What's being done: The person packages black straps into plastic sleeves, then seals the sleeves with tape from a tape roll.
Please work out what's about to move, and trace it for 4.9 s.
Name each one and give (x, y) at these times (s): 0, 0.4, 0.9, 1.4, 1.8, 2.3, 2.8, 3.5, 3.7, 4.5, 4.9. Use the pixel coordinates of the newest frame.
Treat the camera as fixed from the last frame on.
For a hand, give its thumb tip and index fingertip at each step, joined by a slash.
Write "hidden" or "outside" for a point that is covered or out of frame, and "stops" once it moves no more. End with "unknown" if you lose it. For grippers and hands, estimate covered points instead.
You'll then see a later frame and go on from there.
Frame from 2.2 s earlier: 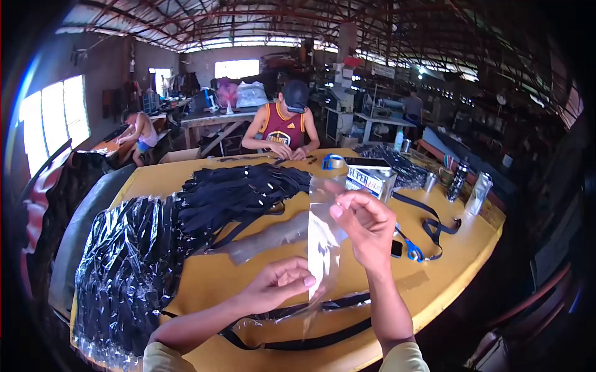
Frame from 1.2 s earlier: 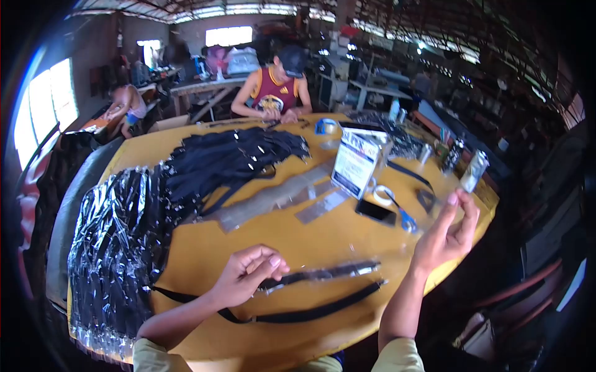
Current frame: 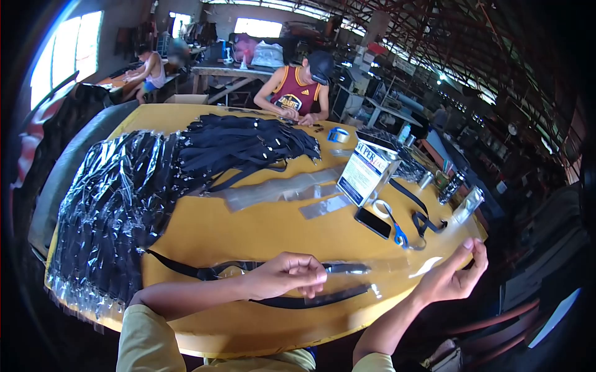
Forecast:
clear plastic sleeve: (396, 268) (404, 285) (365, 253) (361, 255) (377, 292) (373, 323) (389, 308) (381, 296) (380, 292) (377, 293) (377, 297)
black Y-shaped strap with metal clips: (259, 299) (259, 299) (259, 299) (259, 299) (259, 299) (259, 299) (265, 306) (277, 298) stops
left hand: (319, 279)/(321, 282) (317, 274)/(324, 274) (287, 237)/(300, 238) (291, 220)/(293, 229) (349, 269)/(349, 261) (374, 320)/(374, 313) (365, 295)/(359, 280) (383, 276)/(381, 258) (382, 266)/(378, 254) (375, 288)/(377, 263) (378, 288)/(380, 264)
right hand: (468, 243)/(475, 239) (483, 278)/(486, 274) (459, 262)/(467, 265) (444, 276)/(454, 274) (429, 306)/(437, 301) (366, 325)/(376, 302) (391, 306)/(399, 292) (388, 296)/(394, 284) (386, 292)/(392, 280) stops

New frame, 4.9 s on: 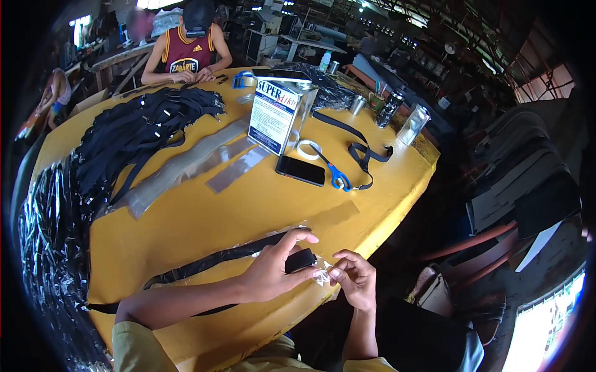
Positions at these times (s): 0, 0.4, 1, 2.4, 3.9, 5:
clear plastic sleeve: (323, 274) (324, 276) (324, 277) (352, 280) (337, 300) (340, 302)
black Y-shaped strap with metal clips: (205, 312) (206, 312) (204, 313) (199, 316) (194, 304) (198, 315)
left hand: (318, 271)/(313, 239) (315, 273)/(313, 242) (315, 273)/(314, 242) (316, 279)/(325, 259) (318, 296)/(330, 268) (311, 297)/(325, 266)
right hand: (330, 270)/(333, 252) (329, 269)/(329, 255) (325, 271)/(334, 246) (359, 282)/(363, 257) (344, 299)/(341, 274) (345, 299)/(341, 270)

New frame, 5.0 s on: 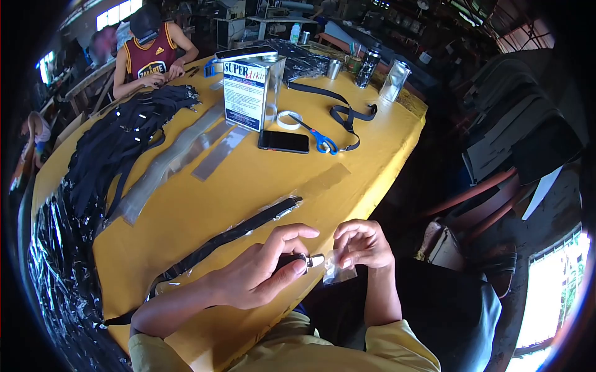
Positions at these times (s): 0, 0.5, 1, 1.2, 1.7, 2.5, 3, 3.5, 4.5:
clear plastic sleeve: (338, 269) (336, 276) (337, 276) (338, 277) (335, 283) (340, 283) (336, 297) (330, 298) (318, 184)
black Y-shaped strap with metal clips: (203, 305) (205, 305) (206, 307) (206, 307) (206, 308) (207, 310) (209, 317) (215, 322) (220, 290)
left hand: (303, 267)/(312, 231) (306, 278)/(314, 242) (305, 281)/(313, 243) (304, 281)/(312, 243) (308, 284)/(318, 245) (296, 297)/(291, 282) (303, 296)/(283, 306) (308, 299)/(290, 303) (275, 230)/(271, 234)
right hand: (343, 264)/(334, 234) (340, 272)/(329, 242) (340, 273)/(330, 243) (342, 273)/(331, 243) (337, 276)/(324, 248) (339, 272)/(329, 233) (320, 294)/(302, 253) (306, 284)/(294, 241) (371, 142)/(367, 128)

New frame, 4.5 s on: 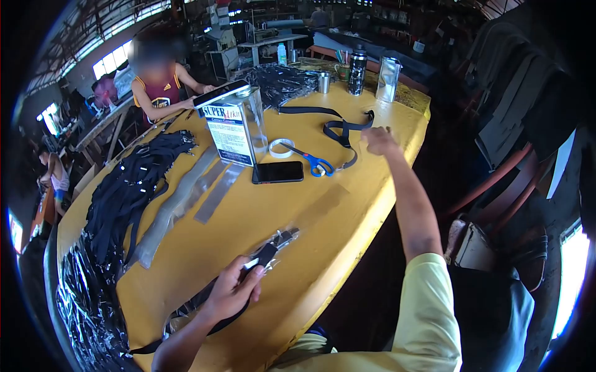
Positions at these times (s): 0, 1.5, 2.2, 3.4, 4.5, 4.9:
clear plastic sleeve: (312, 212) (295, 245) (281, 256) (272, 272) (253, 286) (252, 287)
black Y-shaped strap with metal clips: (216, 325) (221, 318) (218, 325) (204, 330) stops
left hand: (263, 269)/(262, 272) (261, 303)/(258, 298) (231, 328)/(218, 301) (207, 335)/(195, 307) (206, 340)/(197, 337) (207, 343)/(192, 338)
right hand: (368, 154)/(362, 139) (264, 294)/(235, 280) (250, 310)/(231, 298) (224, 327)/(204, 311) (213, 329)/(201, 313) (207, 329)/(197, 312)

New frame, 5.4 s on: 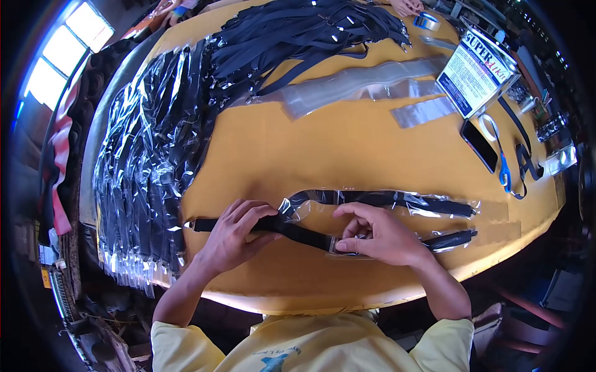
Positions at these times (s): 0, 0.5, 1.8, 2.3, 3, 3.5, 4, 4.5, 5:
clear plastic sleeve: (424, 245) (429, 241) (410, 246) (403, 246) (382, 244) (380, 241) (379, 239) (403, 235) (393, 236)
black Y-shaped strap with metal clips: (326, 243) (331, 240) (312, 232) (308, 228) (307, 227) (301, 223) (298, 223) (319, 225) (325, 231)
left hand: (274, 238)/(274, 211) (272, 229)/(269, 212) (290, 234)/(279, 233) (257, 220)/(258, 214) (260, 223)/(256, 217) (263, 227)/(261, 222) (266, 229)/(261, 225) (260, 222)/(250, 224) (274, 227)/(263, 228)
right hand: (339, 246)/(336, 217) (344, 246)/(343, 218) (317, 234)/(317, 210) (317, 226)/(320, 204) (318, 236)/(322, 203) (301, 228)/(313, 203) (292, 215)/(314, 202) (337, 231)/(353, 210) (347, 271)/(354, 233)

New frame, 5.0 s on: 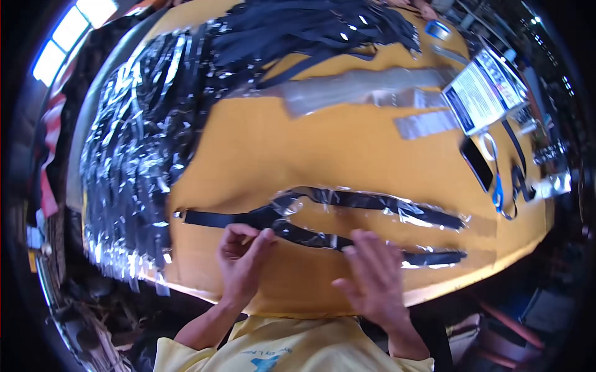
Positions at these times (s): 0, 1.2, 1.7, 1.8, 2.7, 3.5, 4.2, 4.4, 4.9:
clear plastic sleeve: (386, 255) (370, 257) (350, 267) stops
black Y-shaped strap with metal clips: (317, 240) (287, 228) (286, 230) (287, 232) (289, 242) (290, 241) (277, 234) stops
left hand: (265, 232)/(254, 233) (259, 246)/(266, 227) (263, 258)/(275, 238) (261, 258)/(276, 236) (264, 257)/(273, 235) (256, 256)/(281, 246) (255, 247)/(268, 235) (254, 253)/(268, 242) (261, 258)/(270, 239)
right hand: (336, 282)/(347, 247) (289, 275)/(290, 241) (290, 254)/(288, 226) (286, 227)/(283, 202) (278, 224)/(259, 216) (290, 231)/(260, 209) (277, 238)/(262, 216) (279, 237)/(262, 214) (280, 233)/(255, 214)

